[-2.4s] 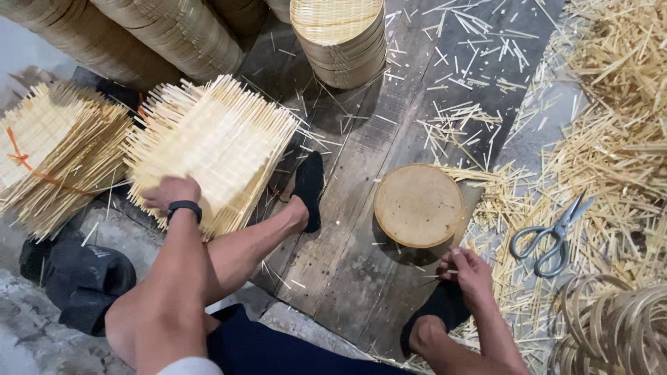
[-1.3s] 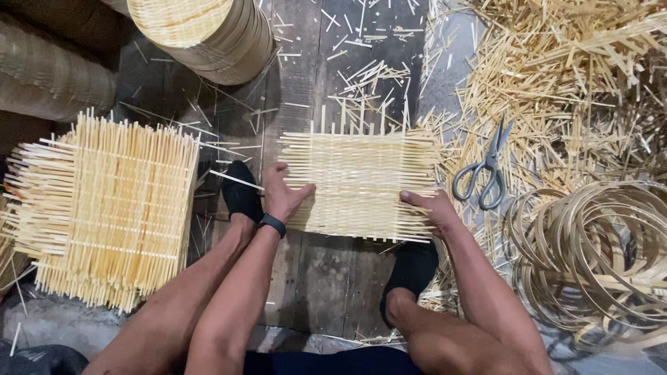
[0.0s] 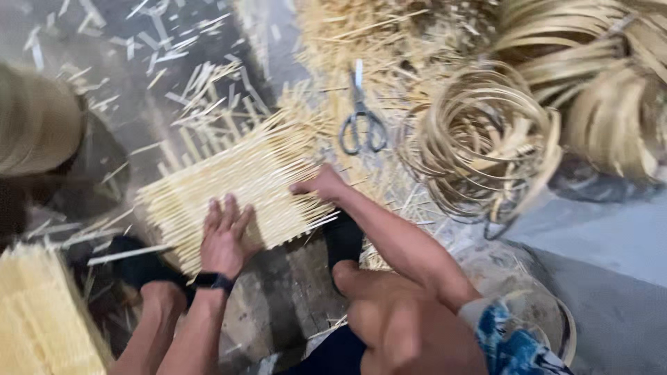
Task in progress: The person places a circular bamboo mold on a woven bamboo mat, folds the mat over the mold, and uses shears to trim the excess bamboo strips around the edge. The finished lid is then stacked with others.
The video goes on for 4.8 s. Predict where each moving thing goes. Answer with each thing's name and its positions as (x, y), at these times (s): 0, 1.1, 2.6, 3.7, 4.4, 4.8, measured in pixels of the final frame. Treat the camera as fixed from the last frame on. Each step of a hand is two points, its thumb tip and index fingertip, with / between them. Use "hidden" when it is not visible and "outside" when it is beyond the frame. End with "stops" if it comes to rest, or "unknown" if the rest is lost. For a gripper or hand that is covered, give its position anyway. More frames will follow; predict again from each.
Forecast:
woven bamboo mat formed into a round lid: (244, 192) (240, 208) (240, 208) (240, 208) (240, 208) (232, 209)
thin bamboo hoop: hidden (491, 152) (235, 217) (242, 211) (241, 214) (237, 212)
left hand: (258, 249)/(251, 208) (261, 219)/(235, 187) (150, 217)/(156, 220) (199, 232)/(191, 228) (198, 234)/(192, 231) (199, 177)/(201, 171)
right hand: (294, 189)/(299, 178) (544, 191)/(544, 184) (275, 176)/(278, 161) (284, 189)/(286, 180) (279, 191)/(283, 181) (233, 272)/(214, 231)

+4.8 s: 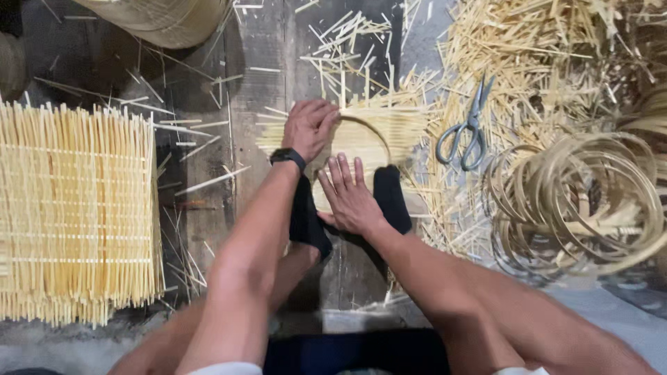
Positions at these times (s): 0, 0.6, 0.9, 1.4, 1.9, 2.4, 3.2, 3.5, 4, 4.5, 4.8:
woven bamboo mat formed into a round lid: (350, 158) (344, 151) (340, 155) (340, 157) (339, 160) (337, 166) (360, 167) (380, 145) (359, 154) stops
metal shears: (469, 127) (469, 127) (469, 127) (469, 127) (469, 127) (469, 127) (469, 127) (469, 127) (469, 136) (473, 167) (404, 172)
left hand: (336, 115)/(337, 110) (335, 108)/(334, 102) (334, 103)/(332, 105) (333, 103)/(328, 112) (331, 106)/(324, 110) (293, 145)/(288, 145) (359, 145)/(356, 111) (366, 175)/(380, 165) (379, 153)/(324, 133) (374, 172)/(351, 119) (367, 175)/(351, 121)
right hand: (317, 214)/(320, 170) (321, 202)/(318, 169) (345, 124)/(343, 107) (354, 105)/(360, 102) (360, 102)/(360, 115) (302, 122)/(318, 121) (528, 110)/(545, 123) (490, 169)/(501, 161) (451, 159)/(467, 149) (454, 177)/(452, 187) (398, 176)/(404, 191)

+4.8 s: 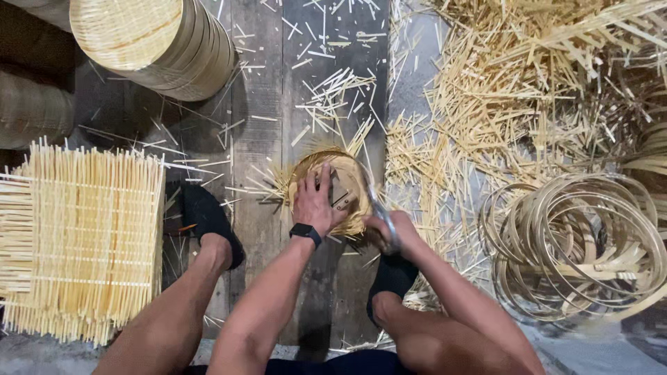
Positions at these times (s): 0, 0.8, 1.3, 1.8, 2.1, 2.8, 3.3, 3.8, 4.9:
woven bamboo mat formed into a round lid: (330, 193) (336, 196) (338, 201) (345, 200) (337, 198) (340, 201) (339, 201) (338, 199) (335, 204)
round wooden mold: (333, 192) (338, 196) (339, 201) (346, 201) (340, 199) (342, 202) (341, 202) (340, 200) (336, 205)
metal shears: (378, 211) (394, 187) (393, 186) (391, 180) (391, 185) (396, 186) (399, 183) (398, 182) (381, 186)
left hand: (345, 213)/(326, 163) (365, 212)/(337, 168) (356, 227)/(349, 177) (346, 229)/(366, 186) (371, 209)/(333, 171) (360, 227)/(357, 182) (362, 218)/(340, 176) (361, 213)/(334, 166) (360, 203)/(337, 176)
right hand: (375, 215)/(382, 231) (408, 199)/(418, 188) (406, 194)/(418, 184) (405, 193)/(418, 179) (405, 193)/(418, 180) (407, 197)/(421, 184) (410, 187)/(423, 180) (406, 189)/(420, 179) (394, 199)/(412, 175)

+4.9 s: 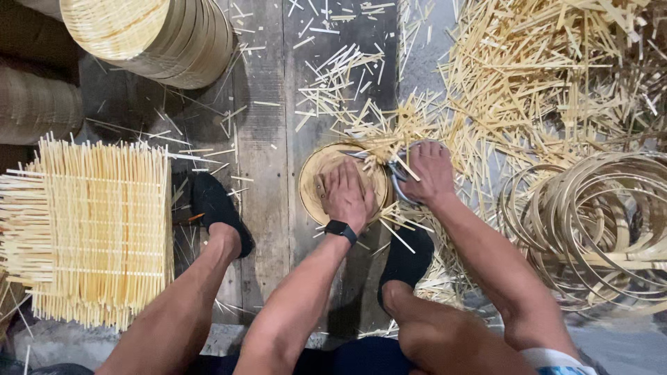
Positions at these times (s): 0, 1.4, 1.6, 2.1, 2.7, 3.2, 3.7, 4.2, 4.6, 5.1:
woven bamboo mat formed into a round lid: (343, 185) (347, 185) (347, 183) (347, 183) (358, 195) (363, 197) (364, 193) (366, 181) (370, 177) (382, 175)
round wooden mold: (343, 186) (348, 186) (347, 185) (347, 185) (358, 198) (365, 200) (365, 195) (367, 182) (381, 189) (389, 187)
metal shears: (391, 166) (453, 217) (484, 163) (469, 151) (477, 156) stops
left hand: (369, 185)/(345, 156) (367, 214)/(379, 184) (375, 251)/(402, 225) (439, 154)/(428, 133) (359, 156)/(357, 154) (335, 151)/(334, 151) (323, 187)/(318, 186) (346, 209)/(350, 212) (339, 204)/(336, 191) (361, 179)/(358, 161)
right hand: (405, 179)/(425, 153) (456, 225)/(464, 226) (474, 164)/(490, 171) (462, 175)/(485, 165) (389, 183)/(391, 179) (398, 194)/(399, 193) (402, 198)/(400, 201) (396, 205)/(395, 211) (413, 189)/(399, 183) (389, 183)/(374, 177)

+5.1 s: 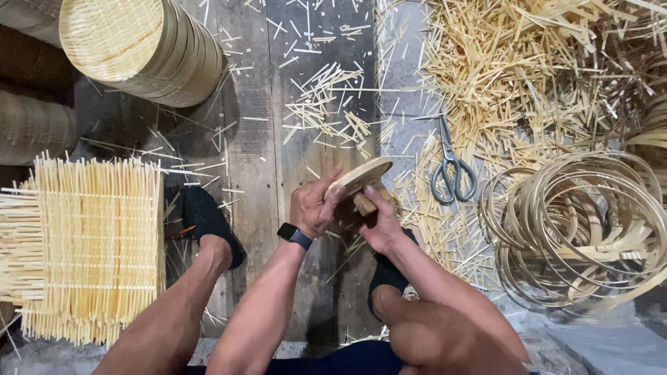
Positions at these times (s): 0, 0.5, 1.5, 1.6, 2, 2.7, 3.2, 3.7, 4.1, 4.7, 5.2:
woven bamboo mat formed into a round lid: (357, 178) (328, 177) (204, 43) (125, 13) (86, 11) (98, 17) (98, 19) (99, 19) (103, 22) (109, 18) (109, 18)
round wooden mold: (364, 189) (387, 203) (430, 185) (431, 185) (429, 182) (430, 186) (431, 187) (431, 185) (431, 185) (351, 172) (322, 177)
left hand: (340, 185)/(338, 169) (290, 153)/(293, 161) (208, 126)/(215, 105) (146, 83)/(154, 57) (95, 70)/(105, 56) (113, 79)/(119, 58) (115, 84)/(119, 61) (119, 84)/(120, 61) (125, 89)/(124, 67) (297, 156)/(289, 146) (180, 210)/(151, 195)
right hand: (369, 189)/(356, 184) (415, 200)/(397, 191) (418, 188)/(446, 158) (419, 188)/(446, 158) (419, 187)/(446, 157) (420, 190)/(447, 160) (421, 190)/(448, 159) (421, 190)/(449, 160) (422, 190)/(449, 159) (403, 153)/(382, 148) (357, 189)/(350, 199)

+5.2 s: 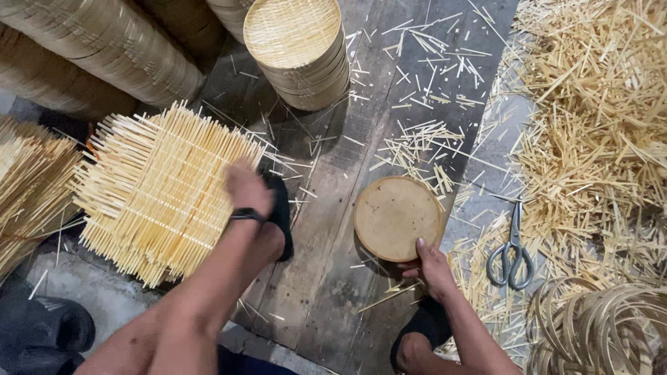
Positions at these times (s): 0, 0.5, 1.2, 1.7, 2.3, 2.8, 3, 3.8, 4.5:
square woven bamboo mat: (177, 187) (179, 167) (230, 172) (419, 224) (410, 223) (413, 216) (410, 217) (427, 237) (427, 237)
thin bamboo hoop: hidden hidden hidden hidden hidden hidden hidden outside (438, 245)
left hand: (265, 192)/(251, 170) (197, 183)/(194, 172) (244, 182)/(245, 177) (399, 277)/(406, 270) (382, 236)/(370, 210) (388, 251)/(413, 230) (385, 256)/(412, 229) (451, 206)/(448, 201) (390, 171)/(383, 188)
right hand: (421, 241)/(407, 248) (456, 246)/(442, 246) (463, 245)/(449, 243) (486, 235)/(467, 229) (450, 239)/(452, 233) (457, 239)/(464, 232) (549, 274)/(559, 270) outside (533, 228)/(506, 240)

